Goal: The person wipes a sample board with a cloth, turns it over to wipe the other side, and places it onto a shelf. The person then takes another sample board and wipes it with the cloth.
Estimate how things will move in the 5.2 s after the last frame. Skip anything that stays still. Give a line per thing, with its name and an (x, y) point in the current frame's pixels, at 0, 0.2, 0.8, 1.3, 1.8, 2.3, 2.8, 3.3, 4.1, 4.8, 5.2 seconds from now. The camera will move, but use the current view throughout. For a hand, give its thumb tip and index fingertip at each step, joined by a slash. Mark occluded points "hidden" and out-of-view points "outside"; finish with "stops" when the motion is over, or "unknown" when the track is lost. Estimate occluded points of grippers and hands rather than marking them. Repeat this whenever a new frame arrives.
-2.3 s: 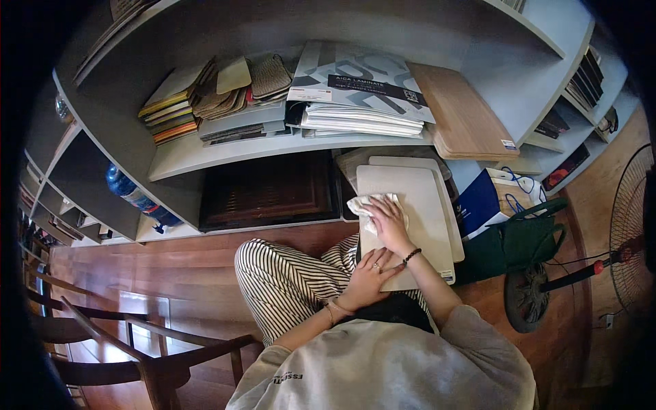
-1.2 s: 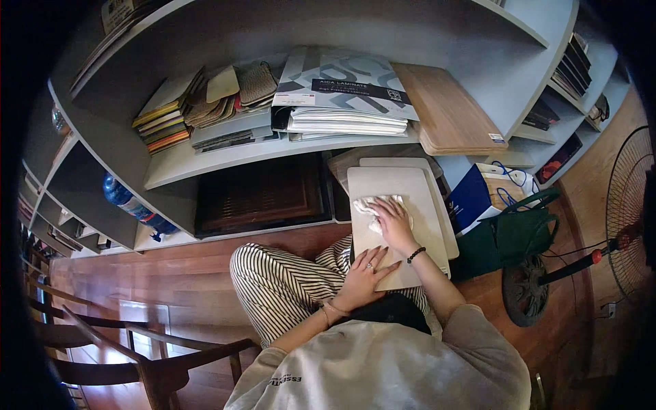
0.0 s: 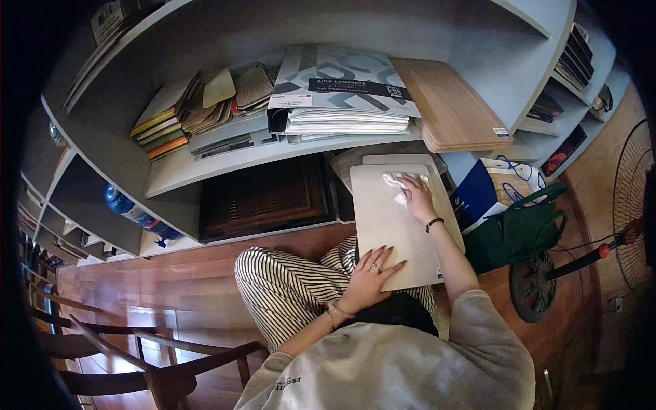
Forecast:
white cloth: (404, 186) (408, 173) (408, 206) (415, 171) (420, 217) (417, 187) (419, 221) (419, 202) (413, 197) (408, 241) (380, 263)
right hand: (404, 190)/(398, 178) (405, 178)/(400, 167) (408, 214)/(403, 201) (414, 176)/(410, 165) (422, 227)/(416, 212) (416, 196)/(412, 181) (419, 229)/(412, 214) (418, 213)/(414, 199) (411, 205)/(407, 190) (423, 233)/(415, 223) (402, 254)/(404, 236)

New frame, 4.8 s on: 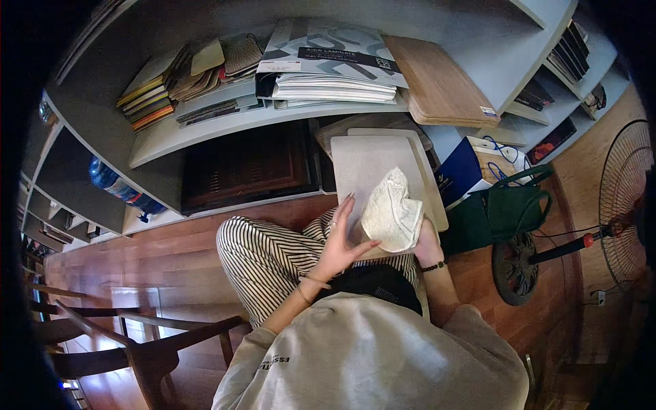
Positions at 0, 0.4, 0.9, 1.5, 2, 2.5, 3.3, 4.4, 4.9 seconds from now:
white cloth: (393, 213) (363, 233) (311, 240) (321, 252) (356, 332) (411, 376) (438, 184) (309, 261) (308, 264)
beige sample board with blue label: (377, 193) (377, 193) (383, 196) (386, 195) (448, 273) (526, 250) (472, 116) (441, 74) (443, 77)
left hand: (375, 241)/(359, 202) (342, 217)/(360, 214) (302, 232)/(318, 222) (318, 228)/(333, 226) (371, 320)/(382, 309) (435, 379)/(456, 355) (455, 167)/(454, 161) (307, 243)/(315, 242) (304, 244)/(313, 243)
right hand: (407, 206)/(400, 196) (386, 225)/(389, 207) (435, 227)/(426, 238) (438, 229)/(425, 229) (522, 287)/(510, 282) (590, 313)/(585, 306) (537, 160)/(525, 158) (475, 112)/(472, 129) (458, 118)/(450, 123)

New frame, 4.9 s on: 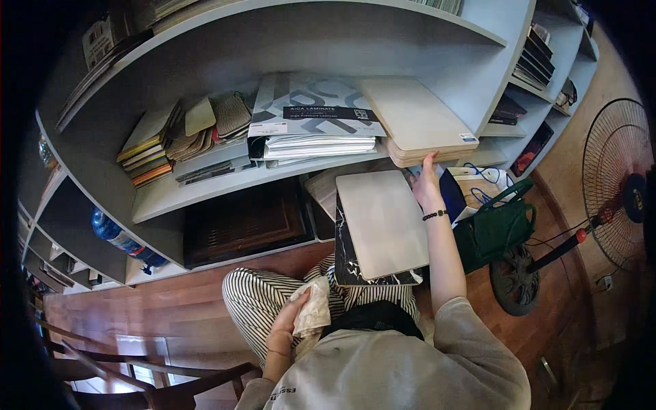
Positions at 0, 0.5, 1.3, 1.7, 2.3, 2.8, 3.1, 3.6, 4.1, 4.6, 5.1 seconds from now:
white cloth: (312, 307) (311, 306) (312, 303) (377, 267) (405, 250) (380, 259) (380, 257) (387, 265) (392, 258) (401, 245) (399, 247)
plain cream sample board: (381, 223) (381, 223) (381, 223) (381, 223) (383, 224) (363, 233) (360, 236) (366, 239) (382, 233) (375, 233) (371, 232)
left hand: (306, 290)/(314, 288) (304, 292)/(312, 289) (307, 289)/(314, 285) (359, 256)/(363, 249) (340, 272)/(335, 264) (338, 264)/(337, 259) (337, 265)/(335, 258) (342, 285)/(333, 272) (347, 287)/(336, 264) (342, 284)/(334, 262) (341, 285)/(331, 262)
right hand: (434, 150)/(428, 155) (432, 147)/(428, 154) (415, 141)/(437, 125) (395, 262)/(388, 251) (415, 236)/(423, 219) (395, 246)/(416, 234) (362, 262)/(369, 236) (368, 290)/(367, 259) (379, 274)/(377, 250) (388, 254)/(387, 231) (387, 254)/(382, 234)

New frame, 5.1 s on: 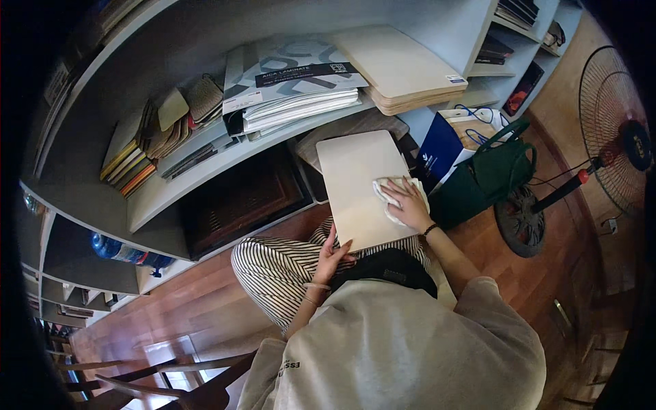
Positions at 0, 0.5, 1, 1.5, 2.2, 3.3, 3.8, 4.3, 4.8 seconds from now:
white cloth: (400, 198) (383, 208) (376, 194) (370, 216) (364, 199) (359, 221) (380, 185) (382, 193) (390, 178)
left hand: (347, 245)/(334, 223) (347, 244)/(333, 223) (347, 244)/(333, 223) (346, 244)/(332, 224) (347, 244)/(334, 224) (340, 244)/(335, 228) (344, 247)/(336, 229) (394, 242)/(390, 206) (395, 242)/(393, 210)
right hand: (389, 207)/(381, 187) (377, 221)/(368, 201) (366, 204)/(360, 191) (363, 234)/(352, 222) (356, 212)/(345, 204) (360, 238)/(346, 237) (377, 191)/(371, 179) (382, 205)/(374, 191) (381, 184)/(377, 171)

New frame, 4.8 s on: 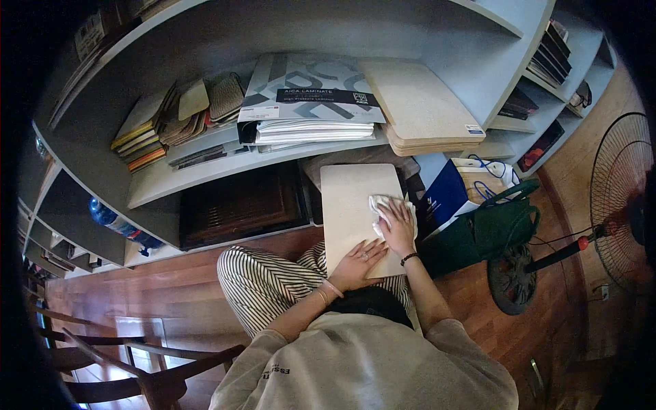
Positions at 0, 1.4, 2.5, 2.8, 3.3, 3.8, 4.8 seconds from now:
white cloth: (392, 215) (397, 228) (384, 219) (387, 209) (378, 224) (377, 208) (378, 208)
left hand: (383, 280)/(387, 248) (373, 289)/(395, 267) (375, 287)/(394, 266) (376, 287)/(394, 266) (374, 287)/(392, 266) (374, 284)/(394, 266) outside/(256, 366)
right hand: (381, 220)/(380, 207) (387, 236)/(383, 221) (378, 228)/(373, 213) (377, 214)/(373, 200) (374, 234)/(365, 222) (371, 215)/(365, 203) (375, 217)/(365, 205)

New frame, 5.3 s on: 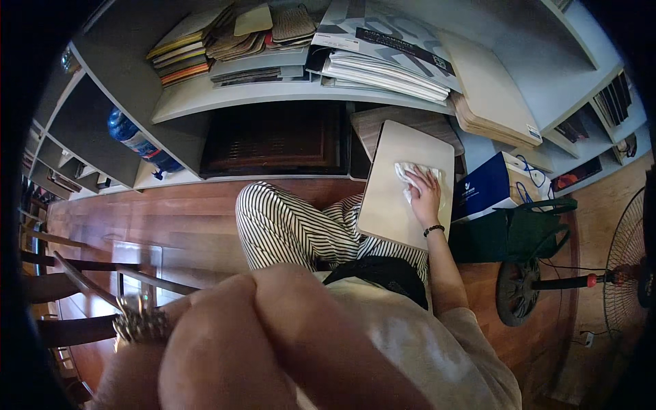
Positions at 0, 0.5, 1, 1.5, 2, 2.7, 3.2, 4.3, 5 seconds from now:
white cloth: (417, 178) (417, 178) (417, 177) (416, 179) (415, 167) (405, 182) (405, 172) (388, 184) (389, 159)
left hand: outside/(137, 372) outside/(94, 371) unknown

